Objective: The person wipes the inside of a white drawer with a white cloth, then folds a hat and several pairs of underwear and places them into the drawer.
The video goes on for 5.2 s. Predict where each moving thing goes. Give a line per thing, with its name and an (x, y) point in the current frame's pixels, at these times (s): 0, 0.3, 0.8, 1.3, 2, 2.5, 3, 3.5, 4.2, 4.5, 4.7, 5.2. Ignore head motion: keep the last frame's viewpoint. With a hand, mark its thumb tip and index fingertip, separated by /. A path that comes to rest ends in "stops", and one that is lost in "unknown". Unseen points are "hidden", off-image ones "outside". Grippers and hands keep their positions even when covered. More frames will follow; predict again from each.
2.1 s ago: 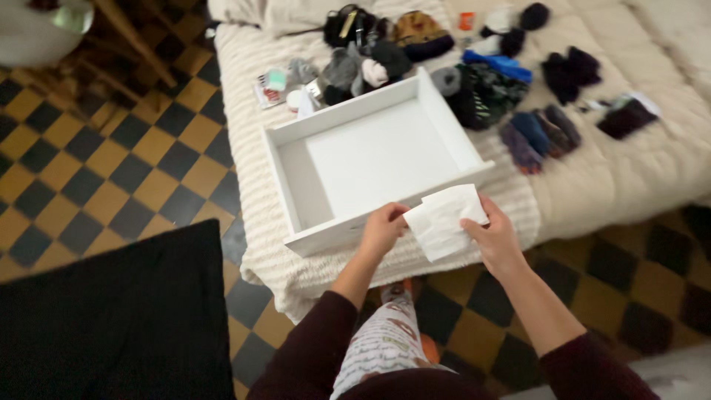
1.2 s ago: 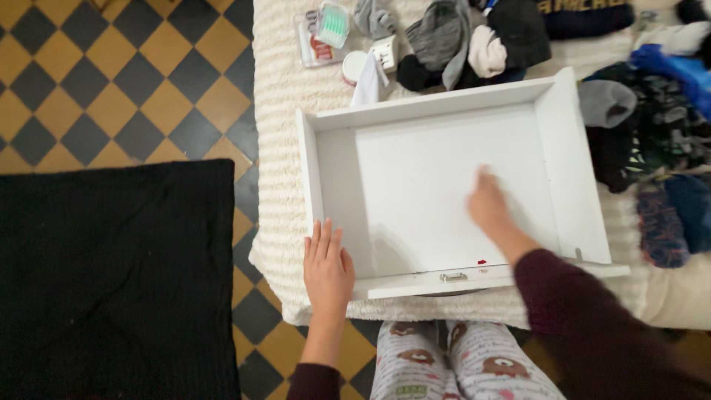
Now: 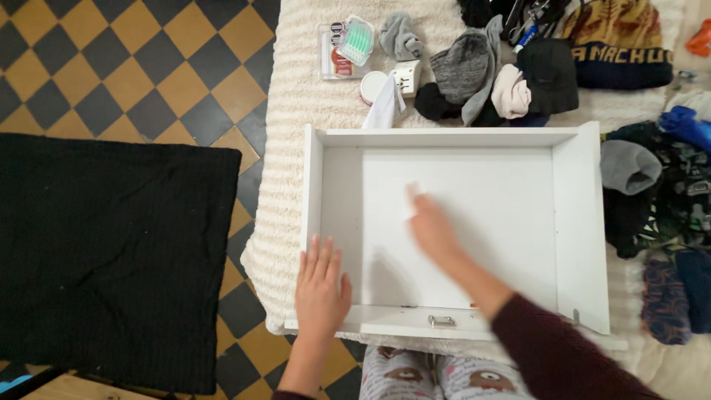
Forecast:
white cloth wipe: (412, 194) (534, 170) (406, 190) (472, 166) (360, 174) (341, 175) (370, 235) (407, 222) (494, 270) (378, 289) (441, 258) (448, 280)
left hand: (342, 274)/(337, 250) (385, 249)/(379, 224) (362, 230)/(361, 209) (333, 239)/(335, 207) (312, 243)/(309, 208) (311, 244)/(303, 204) (302, 242)/(296, 208) (297, 238)/(305, 215) (297, 244)/(307, 223) stops
right hand: (419, 218)/(414, 186) (528, 191)/(533, 163) (409, 216)/(405, 186) (467, 184)/(474, 156) (333, 180)/(321, 158) (331, 189)/(325, 178) (367, 252)/(355, 241) (386, 225)/(389, 219) (497, 282)/(490, 268) (393, 298)/(377, 289) (492, 280)/(490, 278) (460, 304)/(452, 313)

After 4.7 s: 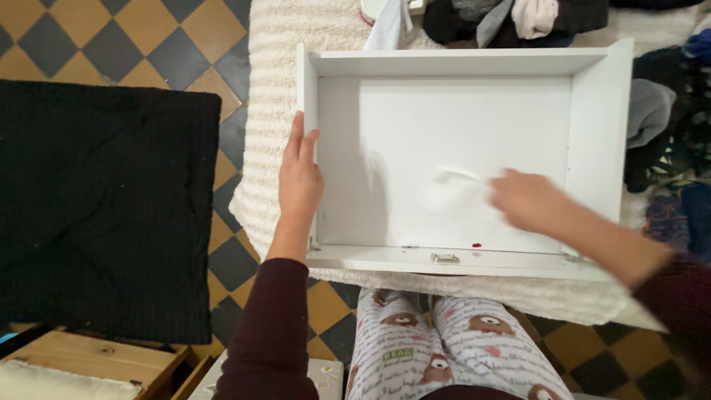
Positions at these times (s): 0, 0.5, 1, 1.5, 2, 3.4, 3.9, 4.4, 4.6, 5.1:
white cloth wipe: (458, 189) (461, 214) (407, 179) (416, 209) (472, 151) (344, 158) (395, 215) (443, 230) (415, 226) (407, 190)
left hand: (307, 162)/(316, 136) (308, 159)/(317, 136) (306, 159)/(315, 135) (303, 162)/(313, 137) (304, 162)/(314, 132) (298, 156)/(290, 125) (296, 158)/(292, 129) (312, 210)/(324, 191) (311, 211)/(321, 189) (302, 222)/(307, 193)
right hand: (511, 211)/(509, 209) (472, 237)/(462, 246) (426, 200)/(422, 194) (435, 236)/(420, 228) (482, 177)/(487, 165) (346, 190)/(323, 178) (405, 229)/(391, 229) (448, 223)/(440, 224) (426, 226)/(415, 227) (403, 204)/(393, 207)

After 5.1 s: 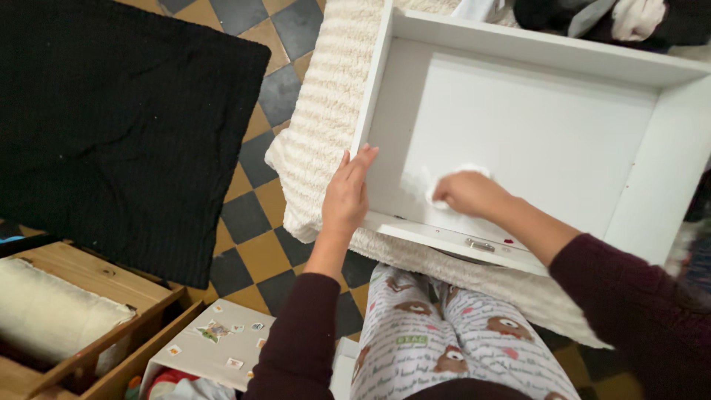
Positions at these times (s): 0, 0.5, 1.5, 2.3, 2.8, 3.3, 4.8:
white cloth wipe: (458, 181) (419, 164) (424, 178) (423, 174) (429, 178) (445, 171) (387, 174)
left hand: (357, 179)/(374, 150) (355, 181)/(374, 152) (352, 178)/(372, 148) (352, 177)/(368, 147) (353, 180)/(370, 151) (350, 182)/(365, 152) (347, 183)/(360, 157)
right hand: (450, 194)/(437, 195) (410, 183)/(397, 179) (408, 215)/(395, 212) (405, 216)/(401, 213) (403, 218)/(406, 217) (424, 185)/(424, 187) (366, 210)/(359, 206)

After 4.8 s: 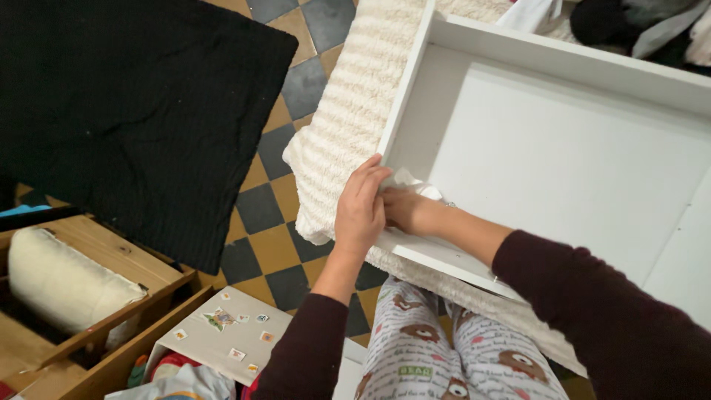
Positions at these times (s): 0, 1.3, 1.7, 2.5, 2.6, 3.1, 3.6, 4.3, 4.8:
white cloth wipe: (411, 187) (448, 190) (478, 221) (526, 257) (532, 261) (598, 199) (486, 180) (516, 278) (568, 265)
left hand: (371, 197)/(387, 172) (367, 197)/(385, 175) (368, 199)/(387, 178) (374, 197)/(396, 179) (374, 197)/(396, 179) (376, 193)/(396, 177) (374, 192)/(394, 175) (378, 184)/(400, 172) (509, 227)/(523, 215)
right hand: (386, 222)/(380, 217) (444, 202)/(439, 198) (470, 253)/(467, 252) (541, 268)/(525, 258) (544, 277)/(530, 270) (599, 197)/(618, 186) (503, 188)/(501, 174) (531, 273)/(534, 275) (588, 286)/(590, 274)

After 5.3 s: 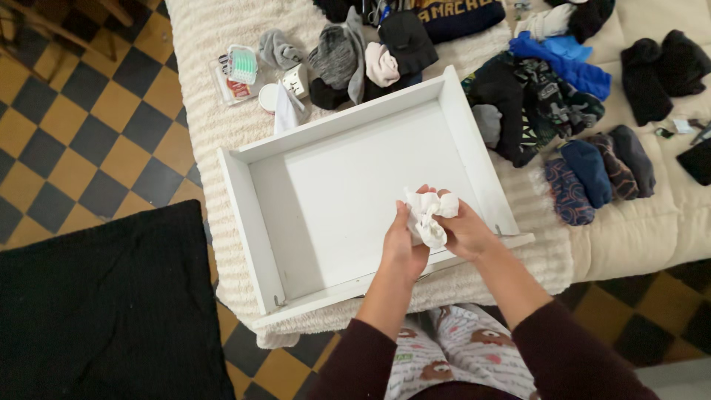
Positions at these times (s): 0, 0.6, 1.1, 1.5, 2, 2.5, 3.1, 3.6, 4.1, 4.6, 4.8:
white cloth wipe: (430, 216) (401, 211) (412, 213) (468, 203) (543, 214) (531, 248) stops
navy and mustard knit hat: (458, 16) (458, 16) (458, 16) (458, 16) (458, 16) (458, 16) (458, 16) (458, 16) (458, 16) outside (471, 53)
bunch of folded underwear: (599, 172) (599, 172) (599, 172) (599, 172) (599, 172) (599, 172) (584, 164) (604, 148) (600, 164) (597, 180) (597, 180)
left hand: (398, 201)/(427, 187) (382, 194)/(394, 193) (402, 207)/(387, 189) (389, 189)/(388, 183) (438, 261)/(438, 248) (513, 219)/(511, 209) (582, 200)/(558, 183) (586, 144)/(577, 119) (441, 79)/(444, 74) (428, 78)/(420, 62) (441, 89)/(413, 65)
right hand: (434, 213)/(431, 195) (423, 231)/(405, 212) (416, 221)/(413, 184) (478, 186)/(469, 194) (534, 212)/(543, 205) (566, 200)/(568, 200) (602, 168)/(631, 146) (623, 132)/(656, 105) (440, 37)/(432, 21) outside (505, 21)/(515, 3)

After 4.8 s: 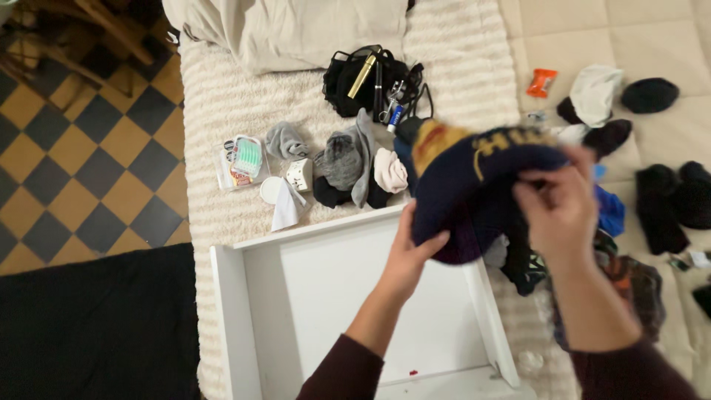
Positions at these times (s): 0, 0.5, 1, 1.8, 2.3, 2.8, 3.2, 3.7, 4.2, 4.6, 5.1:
navy and mustard knit hat: (483, 183) (429, 289) (399, 263) (395, 282) (391, 268) (398, 265) (411, 272) (434, 279) (424, 277) (354, 299) (294, 314)
left hand: (448, 235)/(423, 195) (354, 311)/(346, 300) (339, 284)/(348, 281) (337, 291)/(321, 268) (398, 309)/(383, 273) (410, 298)/(385, 251) (420, 302)/(392, 283) (430, 278)/(427, 242) (409, 289)/(399, 260) (320, 317)/(322, 289) (298, 328)/(276, 302)
right hand: (517, 185)/(529, 174) (505, 291)/(492, 279) (367, 345)/(359, 327) (435, 292)/(453, 271) (407, 291)/(402, 255) (416, 285)/(413, 253) (418, 295)/(424, 270) (426, 312)/(434, 275) (420, 314)/(426, 274) (377, 338)/(375, 301) (317, 363)/(299, 326)

